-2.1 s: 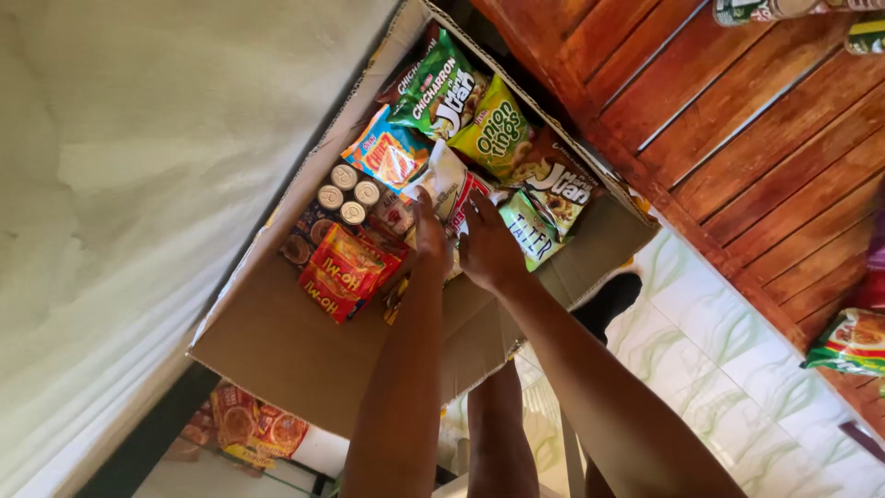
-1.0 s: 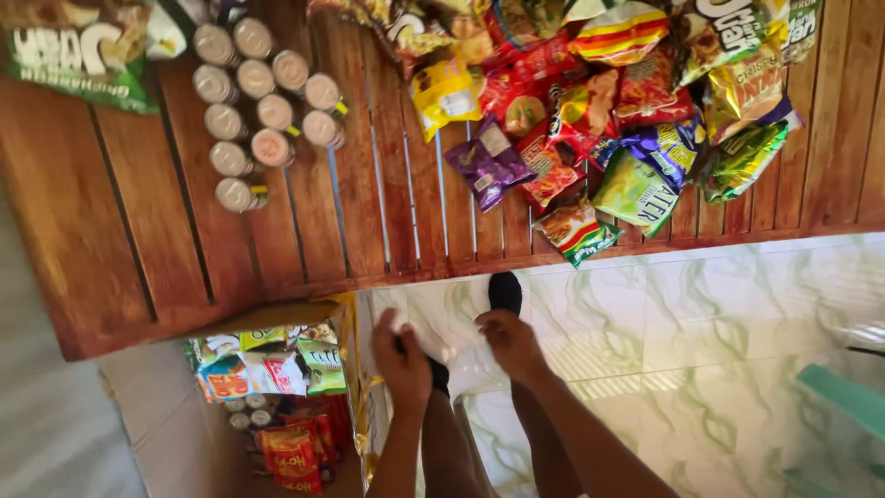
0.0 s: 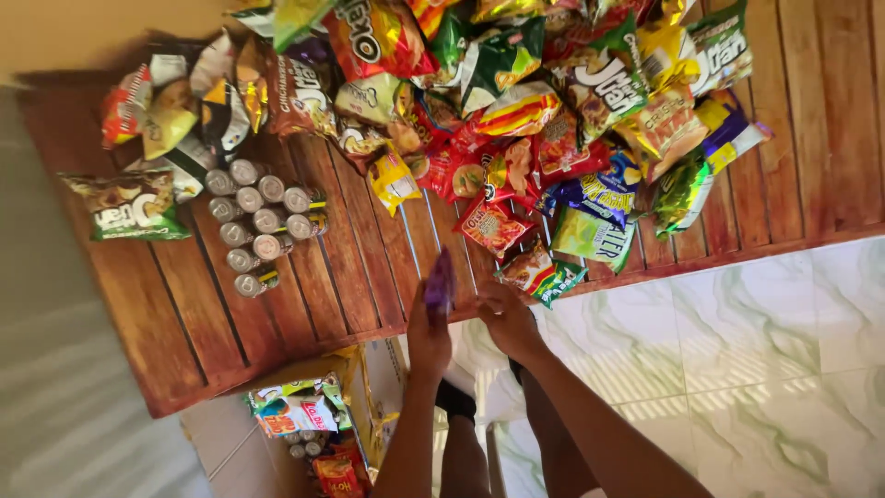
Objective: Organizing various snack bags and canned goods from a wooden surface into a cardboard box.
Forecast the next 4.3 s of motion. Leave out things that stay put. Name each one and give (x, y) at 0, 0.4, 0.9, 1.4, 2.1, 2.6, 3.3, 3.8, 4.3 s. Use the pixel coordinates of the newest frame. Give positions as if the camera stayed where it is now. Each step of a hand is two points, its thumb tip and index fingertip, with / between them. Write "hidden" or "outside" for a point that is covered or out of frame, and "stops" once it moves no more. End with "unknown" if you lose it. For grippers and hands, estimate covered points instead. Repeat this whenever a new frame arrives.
purple Pillows snack bag: (440, 286) (477, 419) outside outside outside outside outside outside outside
left hand: (438, 304)/(424, 281) (429, 433)/(444, 414) outside outside outside outside outside outside outside
right hand: (476, 305)/(479, 287) (506, 412)/(513, 403) outside outside outside outside outside outside outside

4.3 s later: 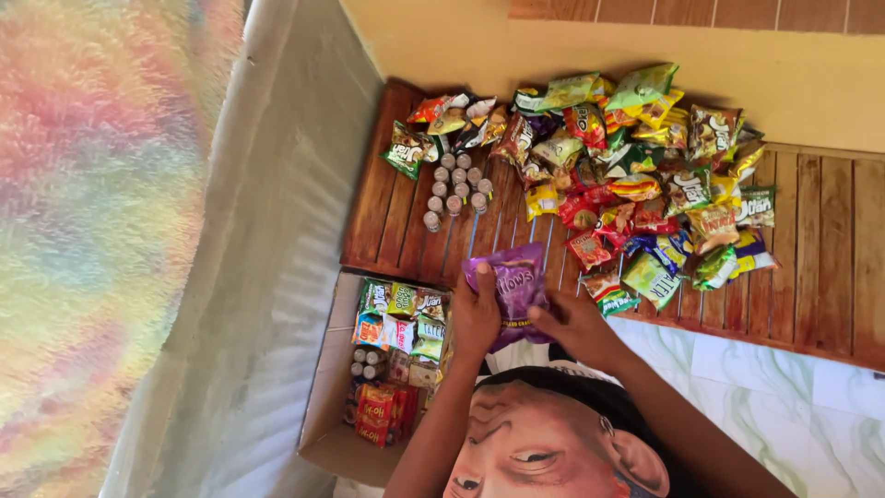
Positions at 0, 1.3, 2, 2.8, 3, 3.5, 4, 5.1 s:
purple Pillows snack bag: (512, 293) (509, 283) (537, 312) (528, 295) (525, 304) (534, 282) (526, 297) (524, 346)
left hand: (483, 267)/(489, 269) (511, 280)/(487, 261) (541, 331)/(524, 279) (509, 296)/(536, 291) (528, 317)/(553, 318) (505, 306)/(518, 295) (474, 297)/(475, 298) (472, 298)/(487, 322)
right hand: (542, 305)/(530, 303) (538, 319)/(533, 347) (550, 269)/(541, 271) (540, 276)/(539, 248) (534, 287)/(534, 255) (563, 254)/(570, 249) (559, 278)/(563, 287) (544, 291)/(533, 301)

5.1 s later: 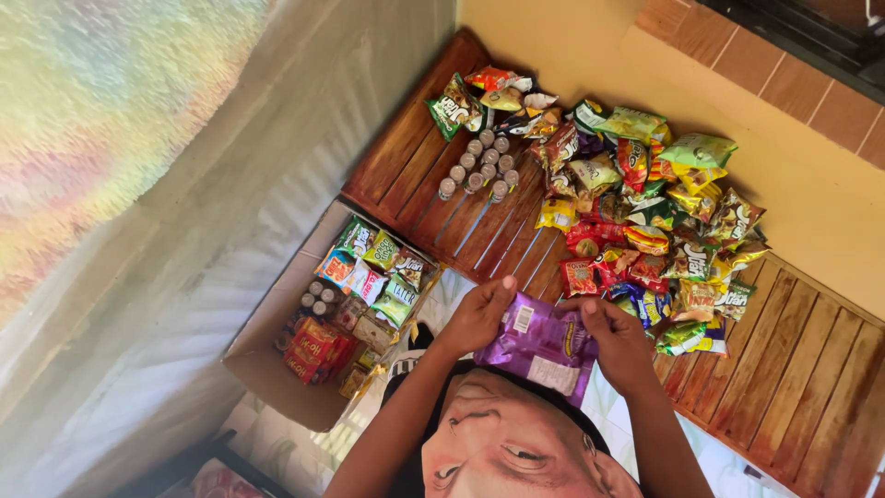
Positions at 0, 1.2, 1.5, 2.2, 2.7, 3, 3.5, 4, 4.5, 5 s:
purple Pillows snack bag: (542, 347) (551, 337) (546, 323) (554, 307) (544, 274) (545, 270) (564, 286) (547, 306) (539, 324) (542, 334)
left hand: (511, 282)/(511, 311) (511, 280)/(519, 309) (501, 268)/(502, 296) (496, 267)/(520, 298) (509, 275)/(515, 291) (496, 267)/(508, 283) (506, 268)/(534, 284) (497, 267)/(509, 288) (499, 266)/(506, 286) (503, 269)/(519, 288)
right hand: (584, 303)/(563, 308) (612, 303)/(602, 312) (590, 323)/(577, 321) (613, 309)/(592, 300) (596, 299)/(573, 317) (594, 300)/(583, 317) (617, 313)/(607, 330) (580, 346)/(575, 370) (582, 305)/(579, 321) (602, 317)/(587, 334)

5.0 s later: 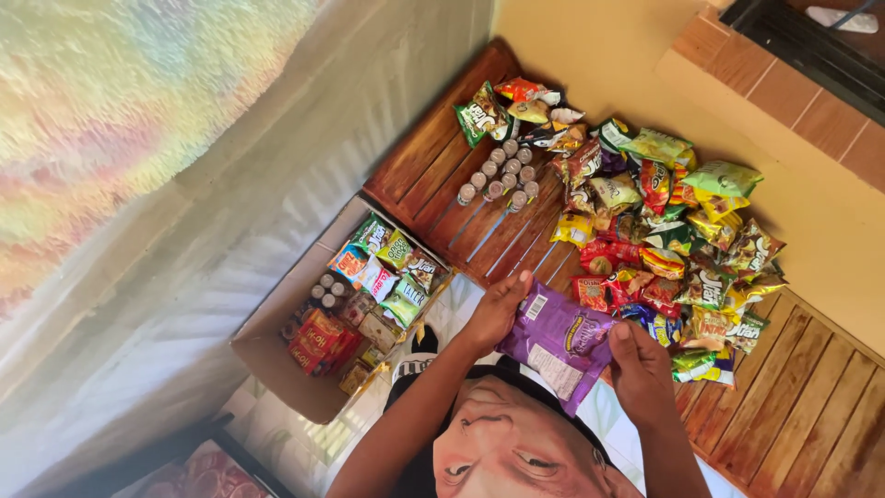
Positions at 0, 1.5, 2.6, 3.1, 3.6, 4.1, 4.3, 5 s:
purple Pillows snack bag: (559, 343) (571, 301) (580, 307) (575, 327) (572, 322) (579, 329) (574, 326) (571, 334)
left hand: (525, 275)/(539, 295) (560, 341)/(556, 316) (542, 302)/(530, 296) (525, 281)/(530, 304) (530, 280)/(536, 307) (524, 279)/(533, 300) (523, 279)/(531, 306) (526, 289)/(537, 315)
right hand: (622, 331)/(605, 347) (628, 286)/(632, 256) (636, 271)/(631, 281) (635, 289)/(618, 291) (627, 286)/(614, 298) (647, 293)/(633, 311) (632, 292)/(618, 303) (622, 300)/(606, 312)

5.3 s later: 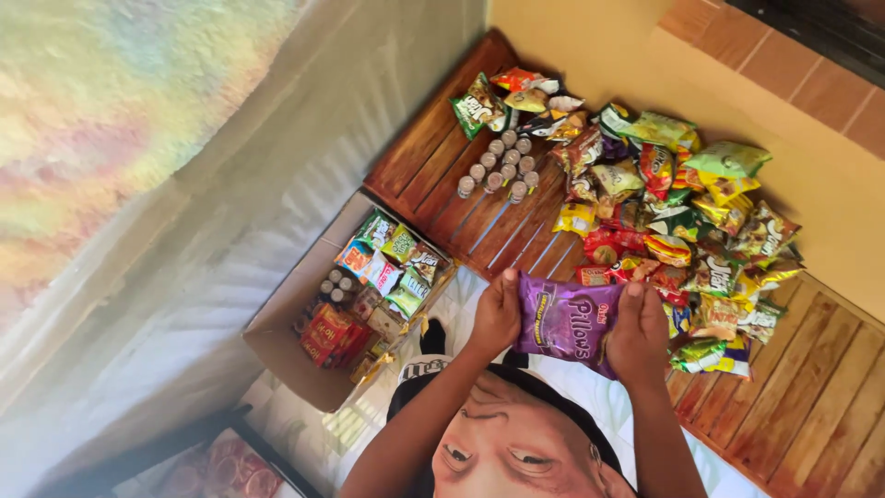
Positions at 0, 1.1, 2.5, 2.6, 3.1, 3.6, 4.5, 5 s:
purple Pillows snack bag: (567, 322) (428, 282) (380, 176) (381, 168) (423, 232) stops
red Oishi snack bag: hidden hidden (575, 245) (575, 245) (575, 245) (575, 245) (593, 252) (592, 252)
left hand: (512, 274)/(523, 297) (467, 319)/(450, 301) (408, 230)/(395, 235) (411, 227)/(404, 231) (404, 249)/(402, 252) (436, 303)/(439, 313) (548, 293)/(550, 293) (566, 274)/(563, 277)
right hand: (635, 286)/(619, 305) (484, 253)/(490, 254) (425, 225)/(426, 226) (426, 225)/(428, 225) (429, 267)/(429, 267) (455, 352)/(455, 351) (583, 286)/(604, 274) (578, 272)/(597, 275)

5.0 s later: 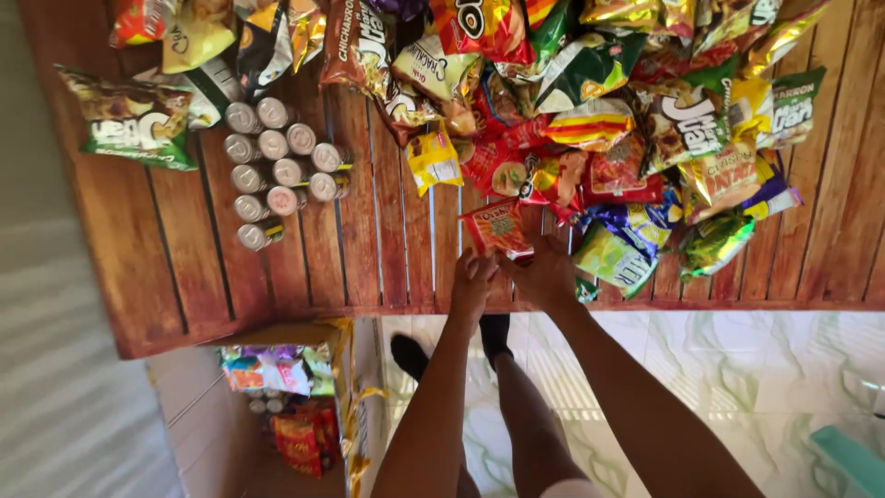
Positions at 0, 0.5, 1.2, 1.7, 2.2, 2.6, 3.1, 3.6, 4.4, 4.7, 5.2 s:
red Oishi snack bag: (499, 230) (489, 426) outside outside outside outside outside outside outside outside outside
left hand: (488, 257)/(486, 253) (470, 435)/(450, 393) outside outside outside outside outside outside outside outside outside
right hand: (501, 258)/(529, 235) (543, 407)/(543, 390) outside outside outside outside outside outside outside outside outside

